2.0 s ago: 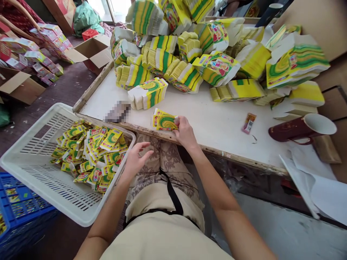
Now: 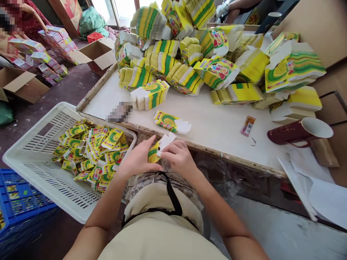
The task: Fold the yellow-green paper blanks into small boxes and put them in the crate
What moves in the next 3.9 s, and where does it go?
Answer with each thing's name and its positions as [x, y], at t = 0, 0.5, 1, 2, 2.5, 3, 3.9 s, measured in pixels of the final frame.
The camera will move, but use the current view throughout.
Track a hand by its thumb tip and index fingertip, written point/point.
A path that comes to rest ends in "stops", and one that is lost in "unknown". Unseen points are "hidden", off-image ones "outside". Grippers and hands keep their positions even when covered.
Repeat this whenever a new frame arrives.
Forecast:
yellow-green paper box: [158, 149] [163, 150] [161, 147] [160, 149] [160, 148] [155, 146] [98, 142]
left hand: [161, 167]/[157, 138] [164, 161]/[162, 141] [163, 157]/[155, 140] [156, 157]/[155, 144] [157, 156]/[156, 143] [152, 147]/[146, 141] [102, 147]/[95, 142]
right hand: [164, 153]/[160, 158] [174, 145]/[161, 135] [175, 144]/[163, 140] [166, 151]/[161, 140] [164, 154]/[161, 149] [162, 154]/[160, 149] [173, 127]/[172, 121]

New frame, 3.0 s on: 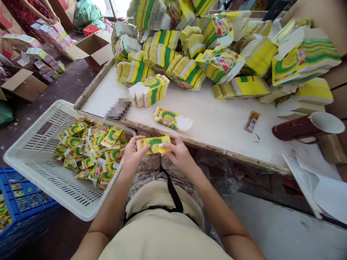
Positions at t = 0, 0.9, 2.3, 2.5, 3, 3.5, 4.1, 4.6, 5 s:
yellow-green paper box: [154, 144] [95, 142] hidden hidden hidden hidden hidden hidden hidden
yellow-green paper box: [171, 119] [167, 116] [157, 149] [157, 148] [161, 149] [154, 153] [147, 148] [101, 143] [101, 143]
left hand: [151, 146]/[144, 139] [100, 146]/[93, 142] [160, 166]/[156, 138] [161, 159]/[156, 139] [161, 160]/[160, 144] [154, 162]/[151, 149] [146, 155]/[143, 141] [139, 151]/[137, 142] [151, 153]/[150, 144]
right hand: [162, 153]/[159, 148] [173, 124]/[172, 118] [161, 154]/[154, 156] [165, 150]/[170, 129] [156, 155]/[157, 134] [158, 159]/[152, 153] [155, 150]/[159, 131] [173, 126]/[171, 116] [173, 126]/[172, 115]

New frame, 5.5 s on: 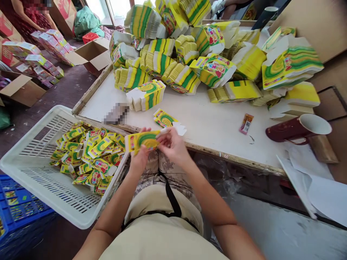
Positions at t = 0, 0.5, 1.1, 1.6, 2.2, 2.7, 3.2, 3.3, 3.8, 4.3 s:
yellow-green paper box: [145, 140] [140, 147] [152, 152] [159, 160] [153, 154] [152, 154] [117, 141] [112, 140] [119, 150] [119, 150]
yellow-green paper box: [168, 121] [168, 121] [168, 121] [168, 121] [168, 121] [168, 121] [168, 121] [165, 119] [153, 127] [139, 142]
left hand: [145, 143]/[147, 133] [132, 153]/[143, 143] [156, 167]/[150, 141] [159, 167]/[160, 151] [150, 162]/[150, 149] [150, 161]/[151, 147] [124, 150]/[114, 138] [121, 150]/[109, 138] [149, 155]/[145, 140] [143, 149]/[145, 138]
right hand: [156, 143]/[161, 134] [146, 161]/[150, 150] [159, 156]/[153, 159] [156, 154]/[151, 143] [159, 158]/[152, 148] [159, 157]/[156, 152] [163, 131]/[166, 122] [165, 129]/[168, 121] [162, 139]/[165, 126] [150, 154]/[152, 146]

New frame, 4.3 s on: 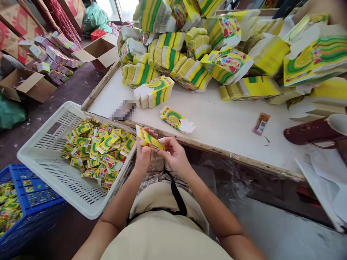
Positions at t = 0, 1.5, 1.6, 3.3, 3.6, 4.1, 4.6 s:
yellow-green paper box: [150, 138] [160, 150] [157, 153] hidden hidden hidden hidden
yellow-green paper box: [176, 119] [176, 119] [176, 119] [152, 143] [159, 143] [164, 152] [165, 153]
left hand: [150, 146]/[152, 135] [159, 157]/[157, 145] [157, 159]/[155, 147] [148, 144]/[156, 137] [144, 151]/[149, 133] [165, 161]/[159, 142] [166, 159]/[164, 143]
right hand: [156, 151]/[159, 143] [164, 155]/[157, 146] [163, 158]/[157, 152] [155, 155]/[159, 146] [171, 145]/[170, 147] [170, 148]/[167, 133] [163, 147]/[158, 142]

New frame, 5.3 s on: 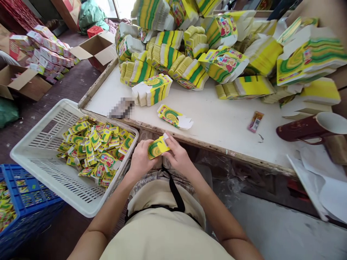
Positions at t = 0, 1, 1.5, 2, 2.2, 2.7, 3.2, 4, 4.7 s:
yellow-green paper box: [158, 147] [117, 137] [104, 140] [104, 140] [104, 140] [104, 140] [104, 140] [104, 140] hidden
yellow-green paper box: [174, 118] [170, 114] [166, 114] [146, 137] [152, 141] [158, 147] [159, 145] [157, 148] [115, 138]
left hand: [156, 155]/[155, 143] [124, 144]/[109, 134] [149, 148]/[144, 136] [139, 136]/[149, 130] [149, 142]/[149, 136] [163, 159]/[158, 141] [161, 159]/[159, 141] [155, 155]/[156, 141] [126, 142]/[114, 130]
right hand: [162, 152]/[159, 137] [166, 126]/[171, 116] [172, 126]/[176, 114] [150, 153]/[154, 142] [163, 145]/[162, 144] [165, 148]/[170, 131] [158, 153]/[155, 137] [160, 153]/[158, 147] [176, 122]/[175, 117]

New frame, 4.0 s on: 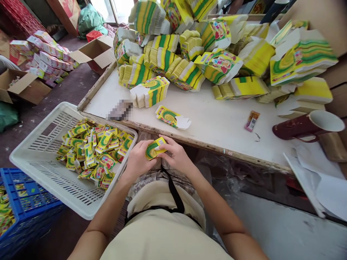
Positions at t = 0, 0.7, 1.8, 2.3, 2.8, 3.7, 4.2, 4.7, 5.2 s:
yellow-green paper box: [156, 148] [114, 139] [102, 140] stops
yellow-green paper box: [172, 118] [167, 114] [139, 140] [148, 140] [157, 141] [157, 149] [158, 147] [158, 150] [157, 143]
left hand: [155, 156]/[155, 142] [126, 144]/[114, 132] [130, 133]/[144, 129] [145, 144]/[148, 137] [163, 156]/[157, 138] [159, 156]/[158, 139] [156, 155]/[155, 142] [157, 157]/[156, 143] [158, 151]/[144, 135]
right hand: [159, 153]/[156, 148] [175, 123]/[174, 118] [150, 153]/[153, 144] [154, 152]/[154, 146] [158, 152]/[156, 143] [158, 153]/[153, 141] [166, 151]/[161, 150] [166, 156]/[161, 153] [164, 149]/[163, 142]

